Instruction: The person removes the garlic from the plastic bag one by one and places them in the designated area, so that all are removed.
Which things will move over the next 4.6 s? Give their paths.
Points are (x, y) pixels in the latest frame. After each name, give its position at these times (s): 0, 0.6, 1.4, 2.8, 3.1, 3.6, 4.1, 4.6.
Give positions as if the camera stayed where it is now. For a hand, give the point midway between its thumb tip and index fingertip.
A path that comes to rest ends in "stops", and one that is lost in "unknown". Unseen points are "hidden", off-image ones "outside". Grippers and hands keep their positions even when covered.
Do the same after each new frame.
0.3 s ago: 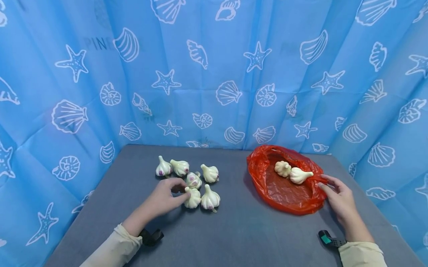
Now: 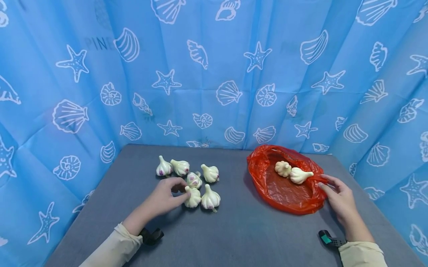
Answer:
left hand: (195, 193) (193, 188) (189, 189) (194, 198) (195, 198) (198, 186) (220, 180) (244, 174)

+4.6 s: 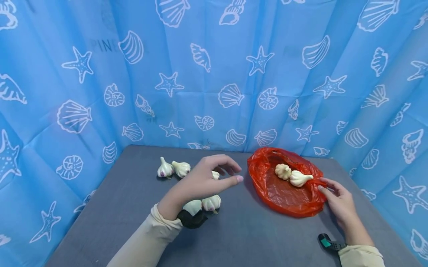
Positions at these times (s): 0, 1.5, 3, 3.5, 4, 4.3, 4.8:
left hand: (245, 177) (293, 171) (295, 172) (296, 173) (295, 175) (293, 174) (292, 174)

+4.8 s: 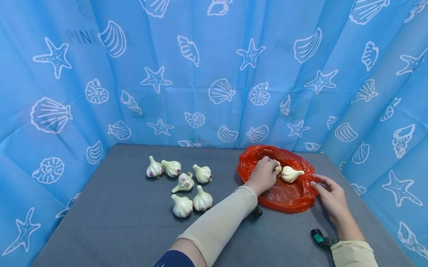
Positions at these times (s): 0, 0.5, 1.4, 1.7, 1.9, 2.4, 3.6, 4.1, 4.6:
cream garlic bulb: (277, 168) (280, 170) (282, 179) (272, 185) (261, 189) (228, 188) (174, 179) (164, 181) (162, 189)
left hand: (283, 170) (286, 166) (289, 166) (277, 172) (266, 175) (230, 175) (172, 170) (164, 172) (163, 181)

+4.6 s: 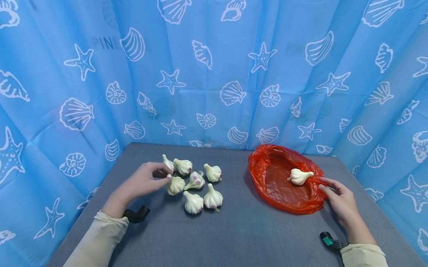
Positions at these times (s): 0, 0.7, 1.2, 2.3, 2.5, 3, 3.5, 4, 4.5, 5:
cream garlic bulb: (175, 185) (176, 193) (177, 197) (175, 199) stops
left hand: (176, 178) (178, 187) (178, 190) (177, 192) (177, 193) (178, 194) (182, 189) (204, 184) (235, 181) (266, 177)

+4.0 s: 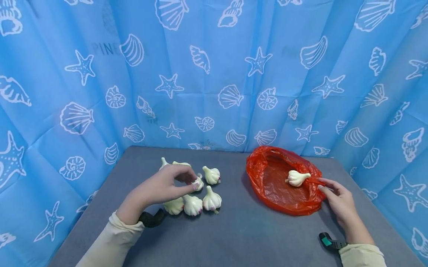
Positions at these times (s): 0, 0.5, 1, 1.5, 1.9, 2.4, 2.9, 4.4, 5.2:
left hand: (202, 186) (232, 183) (263, 179) (287, 173) (295, 177) (298, 178) (307, 175) (304, 188) (306, 173)

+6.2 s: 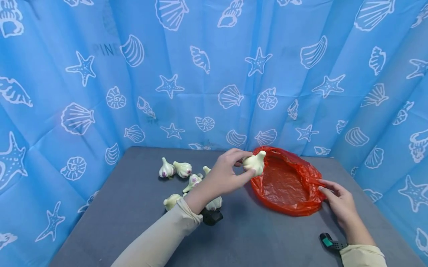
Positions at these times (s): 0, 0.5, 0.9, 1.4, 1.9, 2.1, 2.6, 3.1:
long-stemmed white garlic bulb: (254, 164) (214, 165) (188, 168) (168, 179) (161, 189) (160, 193) stops
left hand: (259, 164) (220, 163) (192, 166) (172, 178) (166, 190) (166, 193) stops

